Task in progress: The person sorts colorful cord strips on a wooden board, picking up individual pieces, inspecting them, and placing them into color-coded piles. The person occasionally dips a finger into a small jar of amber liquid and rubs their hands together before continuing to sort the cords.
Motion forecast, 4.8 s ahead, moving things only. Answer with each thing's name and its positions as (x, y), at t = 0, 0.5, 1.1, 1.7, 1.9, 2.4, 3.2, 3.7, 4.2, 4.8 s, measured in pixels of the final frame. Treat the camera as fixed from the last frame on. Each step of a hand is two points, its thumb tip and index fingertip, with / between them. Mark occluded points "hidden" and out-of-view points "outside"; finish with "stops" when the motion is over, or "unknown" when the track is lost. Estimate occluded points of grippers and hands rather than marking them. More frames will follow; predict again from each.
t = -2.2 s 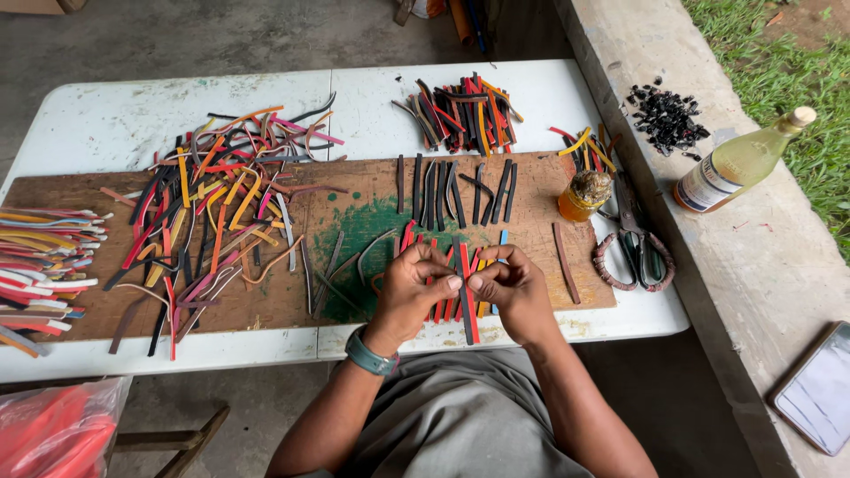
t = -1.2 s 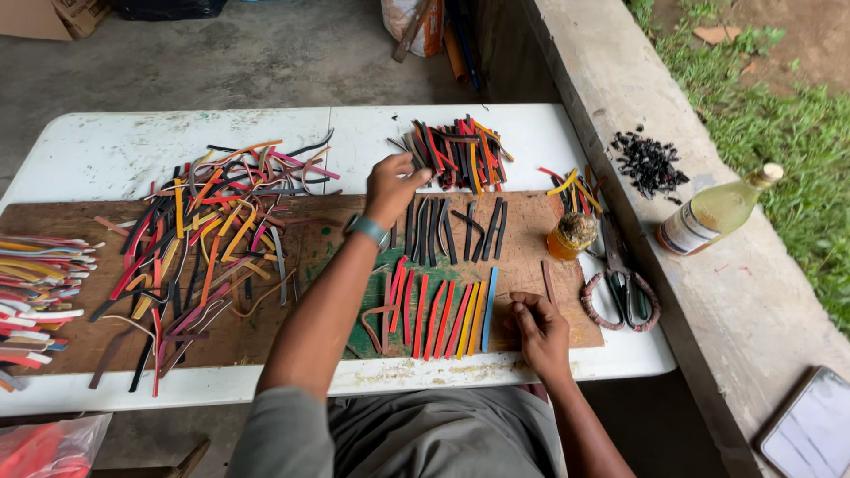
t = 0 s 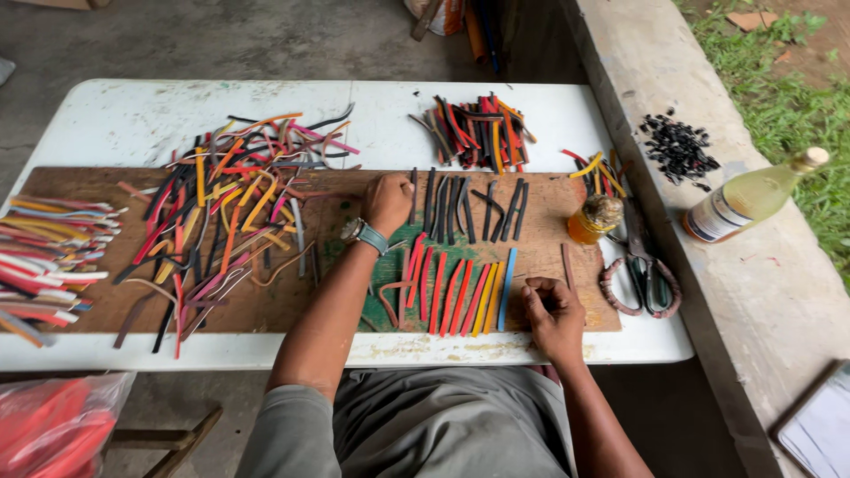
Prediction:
gray-brown cord strip: (413, 194) (412, 184) (434, 236) (437, 262) (451, 254) (458, 256) (458, 252) (460, 268) (463, 284) (456, 290)
yellow cord strip: (494, 296) (494, 296) (496, 299) (504, 256) (460, 273) (472, 271) (474, 267) (472, 266) (474, 263) (484, 265)
left hand: (410, 183)/(408, 186) (416, 183)/(406, 188) (429, 230)/(420, 218) (447, 279)/(451, 262) (459, 284)/(460, 266) (452, 299)/(463, 260) (452, 309)/(461, 249) (457, 309)/(463, 249) (459, 304)/(468, 249) (452, 295)/(452, 247)
right hand: (527, 289)/(529, 284) (523, 284)/(525, 280) (500, 274)/(506, 259) (543, 268)/(546, 261) (476, 297)/(476, 287) (477, 304)/(472, 292) (477, 308)/(473, 291) (476, 308)/(474, 291) (470, 305)/(473, 295) (475, 300)/(472, 296)

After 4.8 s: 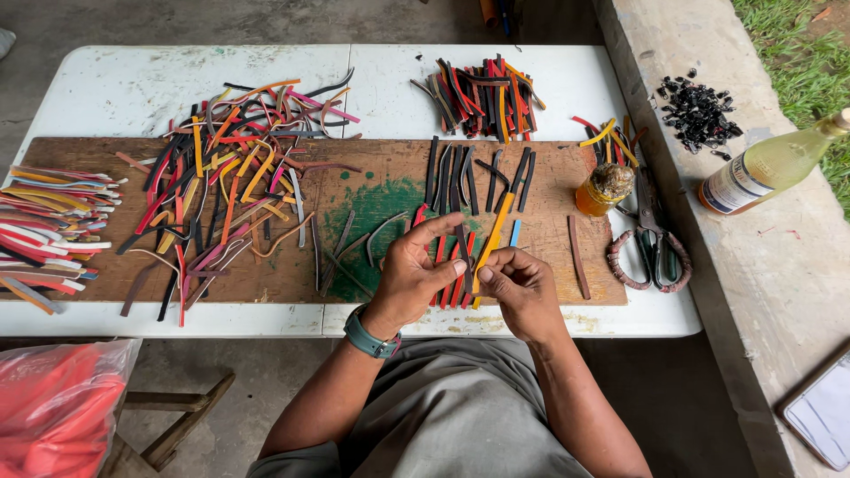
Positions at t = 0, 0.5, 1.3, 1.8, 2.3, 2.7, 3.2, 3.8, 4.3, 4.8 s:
gray-brown cord strip: (465, 259) (467, 251) (461, 238) (470, 256) (464, 267) (466, 269) (467, 268) (466, 283) (465, 295) (464, 297)
yellow cord strip: (494, 234) (476, 234) (471, 239) (479, 259) (473, 267) (473, 269) (474, 268) (474, 283) (472, 296) (472, 299)
left hand: (461, 265)/(461, 215) (462, 266)/(468, 224) (461, 269)/(448, 225) (469, 278)/(455, 239) (461, 271)/(463, 254) (462, 270)/(462, 255) (465, 270)/(462, 256) (463, 266)/(463, 252) (465, 274)/(466, 255) (464, 261)/(467, 257)

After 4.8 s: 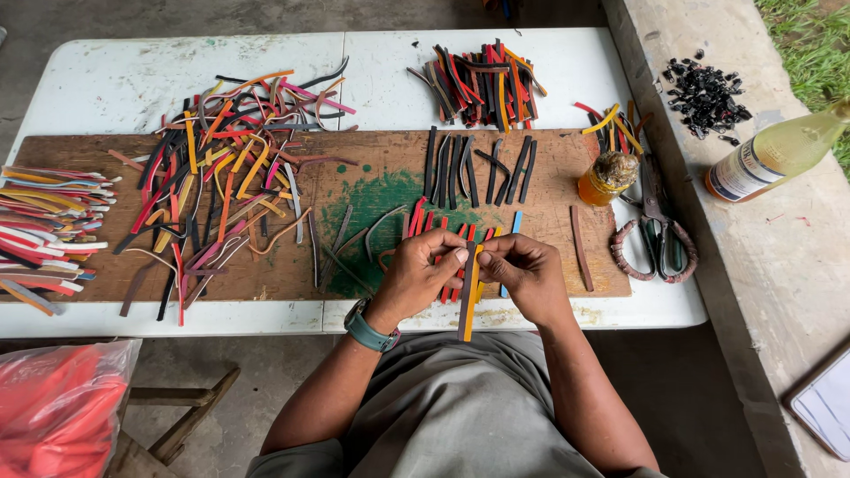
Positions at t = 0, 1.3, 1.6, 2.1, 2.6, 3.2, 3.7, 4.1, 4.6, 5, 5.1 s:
gray-brown cord strip: (466, 289) (450, 120) (417, 106) stops
yellow cord strip: (474, 291) (459, 123) (422, 104) stops
left hand: (465, 253)/(469, 249) (454, 126)/(437, 100) (434, 95)/(416, 77) (326, 256)/(320, 245) (393, 218)/(390, 203) (442, 131)/(439, 134) (518, 141)/(531, 129) (439, 130)/(447, 122) (438, 157)/(422, 159) (437, 140)/(427, 150) (447, 127)/(438, 123)
right hand: (486, 257)/(483, 253) (585, 238)/(588, 220) (619, 241)/(622, 233) (575, 261)/(592, 248) (546, 236)/(554, 226) (551, 243)/(555, 235) (548, 246)/(550, 237) (544, 251)/(546, 241) stops

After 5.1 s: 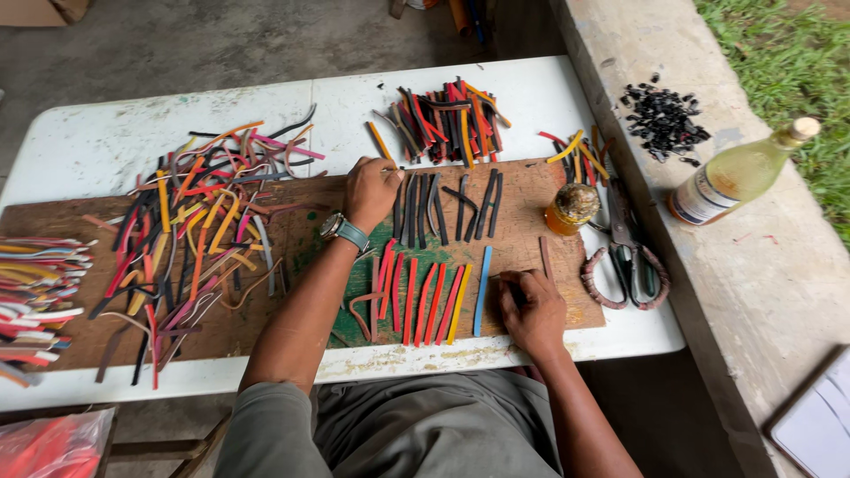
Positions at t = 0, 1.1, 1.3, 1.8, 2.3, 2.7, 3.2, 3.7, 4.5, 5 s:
black cord strip: (495, 204) (441, 256) (412, 284) (378, 325) (399, 329) (394, 316) (410, 306) (429, 299) (428, 301) (421, 293)
yellow cord strip: (458, 304) (458, 304) (458, 304) (458, 304) (458, 304) (455, 308) (466, 270) (444, 287) stops
left hand: (406, 169)/(398, 164) (437, 217)/(440, 200) (403, 269)/(391, 243) (374, 321)/(369, 288) (397, 328)/(392, 289) (393, 329)/(390, 295) (405, 317)/(407, 279) (424, 318)/(431, 270) (425, 325)/(427, 267) (421, 314)/(418, 257)
right hand: (505, 288)/(505, 277) (500, 287)/(500, 277) (497, 287)/(496, 276) (521, 271)/(518, 257) (524, 265)/(529, 238) (470, 294)/(455, 290) (467, 295)/(465, 283) (448, 315)/(443, 291) (445, 325)/(441, 291) (445, 326)/(447, 287)

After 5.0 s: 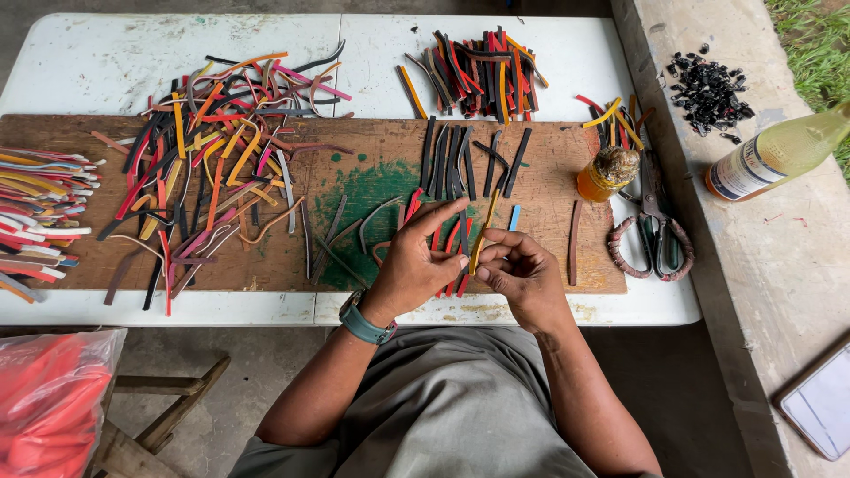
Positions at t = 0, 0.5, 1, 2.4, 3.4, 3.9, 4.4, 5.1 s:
black cord strip: (464, 236) (463, 236) (465, 239) (482, 210) (477, 227) (483, 213) (466, 258) (468, 245)
yellow cord strip: (485, 232) (482, 220) (481, 222) (494, 226) (483, 227) (493, 222) (474, 255) (475, 248)
left hand: (463, 257)/(467, 198) (462, 261)/(464, 191) (460, 266)/(468, 198) (472, 255)/(474, 206) (469, 254)/(463, 215) (469, 251)/(461, 218) stops
right hand: (482, 274)/(487, 235) (480, 273)/(490, 232) (476, 279)/(487, 231) (490, 255)/(505, 223) (485, 259)/(493, 230) (479, 257)/(489, 232) (481, 253)/(481, 244) (481, 257)/(480, 246)

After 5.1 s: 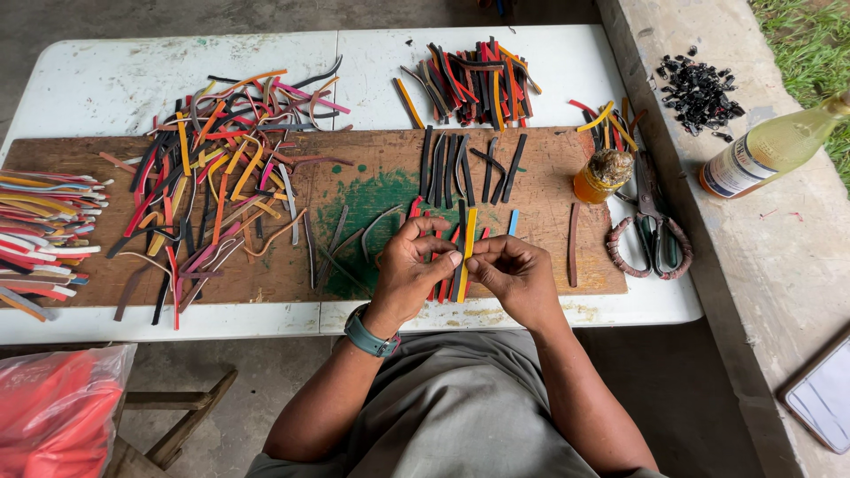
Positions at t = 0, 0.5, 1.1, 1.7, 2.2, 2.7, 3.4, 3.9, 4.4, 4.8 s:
black cord strip: (460, 251) (456, 257) (468, 263) (459, 267) (458, 269) (457, 268) (463, 282) (459, 289) (456, 293) (464, 298)
yellow cord strip: (467, 254) (464, 257) (475, 267) (466, 268) (466, 269) (465, 268) (470, 283) (466, 289) (464, 294) (471, 299)
left hand: (456, 256)/(447, 225) (458, 256)/(451, 226) (461, 257)/(460, 244) (455, 253)/(453, 235) (458, 252)/(451, 234) (459, 253)/(451, 234) (458, 248)/(457, 229) (460, 250)/(453, 229) (459, 254)/(463, 245) (464, 253)/(463, 251)

